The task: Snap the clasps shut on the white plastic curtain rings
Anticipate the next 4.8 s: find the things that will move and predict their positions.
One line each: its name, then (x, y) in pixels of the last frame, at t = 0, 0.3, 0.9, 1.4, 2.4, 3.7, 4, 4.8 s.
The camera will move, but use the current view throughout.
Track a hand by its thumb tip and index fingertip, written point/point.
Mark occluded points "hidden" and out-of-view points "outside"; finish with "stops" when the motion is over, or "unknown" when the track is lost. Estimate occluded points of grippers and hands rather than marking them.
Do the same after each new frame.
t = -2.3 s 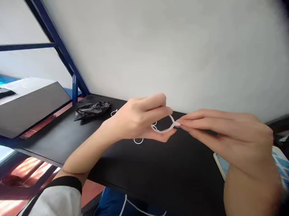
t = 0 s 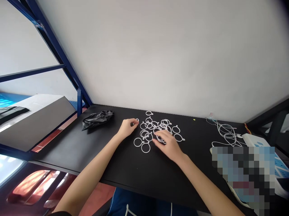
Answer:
bunch of white curtain rings: hidden (138, 135) (139, 139) (140, 123) (151, 135) (136, 122) (137, 121) (144, 128)
left hand: (139, 123)/(139, 123) (140, 136)/(140, 136) (139, 144)/(137, 145) (140, 122)/(142, 125) (155, 143)/(159, 145) (141, 120)/(143, 124) (136, 115)/(144, 123) (150, 130)/(152, 133)
right hand: (155, 138)/(153, 134) (151, 141)/(149, 140) (154, 132)/(151, 136) (153, 132)/(151, 131) (149, 132)/(145, 128) (150, 136)/(147, 137) (150, 136)/(148, 137) (152, 132)/(151, 132)

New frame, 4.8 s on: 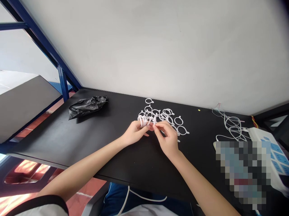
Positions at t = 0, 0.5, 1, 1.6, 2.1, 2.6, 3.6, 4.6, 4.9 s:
bunch of white curtain rings: (144, 122) (143, 122) (150, 128) (152, 132) (154, 147) (155, 147) (162, 145) (128, 122) (112, 119)
left hand: (153, 126)/(155, 128) (149, 117)/(153, 129) (159, 137)/(163, 142) (159, 140)/(165, 148) (155, 157)/(155, 173) (154, 155)/(154, 158) (160, 156)/(160, 161) (131, 119)/(130, 118) (148, 122)/(150, 117)
right hand: (155, 128)/(153, 128) (152, 129)/(151, 131) (151, 129)/(150, 121) (150, 132)/(142, 124) (159, 166)/(153, 142) (155, 165)/(154, 154) (161, 165)/(163, 155) (164, 126)/(158, 126) (168, 128)/(163, 128)

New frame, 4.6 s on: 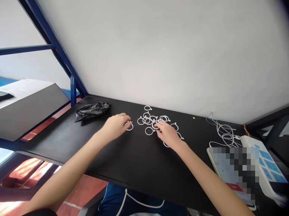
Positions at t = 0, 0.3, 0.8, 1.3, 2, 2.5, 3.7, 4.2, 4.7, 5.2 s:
bunch of white curtain rings: (128, 125) (115, 122) stops
bunch of white curtain rings: hidden (158, 127) (162, 130) (164, 126) (166, 120) (165, 120) (164, 122) (163, 123) (159, 125) (157, 126)
left hand: (130, 122)/(129, 122) (145, 126)/(147, 122) (143, 125)/(146, 125) (143, 124)/(143, 126) (150, 110)/(149, 106) (145, 125)/(142, 128) (144, 123)/(145, 125) (149, 120)/(148, 122) (157, 127)/(157, 132) (158, 130)/(157, 131)
right hand: (159, 130)/(154, 129) (162, 132)/(158, 132) (164, 132)/(163, 135) (165, 129)/(165, 129) (166, 124)/(166, 124) (165, 124)/(164, 124) (160, 126)/(161, 126) (159, 126)/(158, 127) (158, 129)/(154, 127) (155, 131)/(155, 132)

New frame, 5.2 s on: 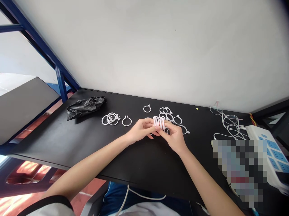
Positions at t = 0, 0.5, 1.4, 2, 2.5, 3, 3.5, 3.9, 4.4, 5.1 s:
bunch of white curtain rings: (159, 122) (154, 122) (159, 130) (157, 137) (158, 148) (156, 155) (160, 163) (131, 106) (125, 111) (124, 112)
left hand: (161, 127)/(158, 127) (159, 126)/(159, 125) (165, 140)/(167, 141) (160, 143)/(162, 150) (156, 159)/(157, 162) (154, 163)/(156, 166) (151, 174)/(149, 179) (136, 114)/(132, 118) (127, 112)/(123, 119) (149, 126)/(148, 128)
right hand: (157, 128)/(157, 129) (158, 130)/(151, 131) (155, 131)/(150, 124) (160, 151)/(154, 130) (160, 164)/(161, 147) (157, 171)/(156, 164) (176, 206)/(173, 168) (173, 120)/(166, 118) (170, 120)/(167, 123) (162, 126)/(159, 124)

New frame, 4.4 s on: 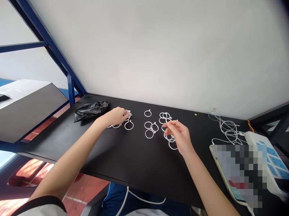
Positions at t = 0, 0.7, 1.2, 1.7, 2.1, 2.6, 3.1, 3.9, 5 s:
bunch of white curtain rings: hidden (149, 128) (141, 119) (143, 122) (146, 122) (148, 125) (150, 125) (159, 145) (156, 149)
left hand: (129, 115)/(125, 122) (149, 129)/(148, 130) (142, 114)/(145, 113) (144, 113)/(148, 114) (150, 121)/(150, 117) (145, 113)/(154, 119) (149, 117)/(153, 116) (157, 159)/(164, 164) (152, 142)/(151, 140)
right hand: (167, 123)/(165, 126) (160, 129)/(158, 127) (148, 116)/(147, 115) (152, 119)/(151, 122) (155, 123)/(153, 120) (162, 118)/(162, 119) (153, 129)/(152, 130) (153, 142)/(143, 136) (165, 150)/(155, 156)

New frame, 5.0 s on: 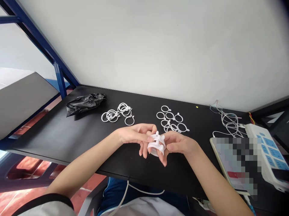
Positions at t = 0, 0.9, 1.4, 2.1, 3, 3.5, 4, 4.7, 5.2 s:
bunch of white curtain rings: (157, 145) (155, 152) (152, 153) (151, 135) (117, 125) stops
bunch of white curtain rings: hidden hidden hidden hidden hidden (161, 121) (157, 118) (155, 118) (150, 117)
left hand: (154, 140)/(152, 137) (151, 154)/(151, 162) (146, 155)/(148, 164) (146, 126)/(141, 137) (146, 122)/(145, 120) (160, 123)/(163, 120) (156, 119)/(157, 114) (158, 109)/(157, 112) (155, 113)/(155, 109)
right hand: (168, 148)/(157, 154) (166, 138)/(161, 160) (165, 134)/(162, 166) (162, 118)/(155, 131) (180, 115)/(180, 117) (180, 117)/(179, 118) (173, 120)/(170, 118) (164, 121)/(162, 122) (167, 114)/(166, 112)

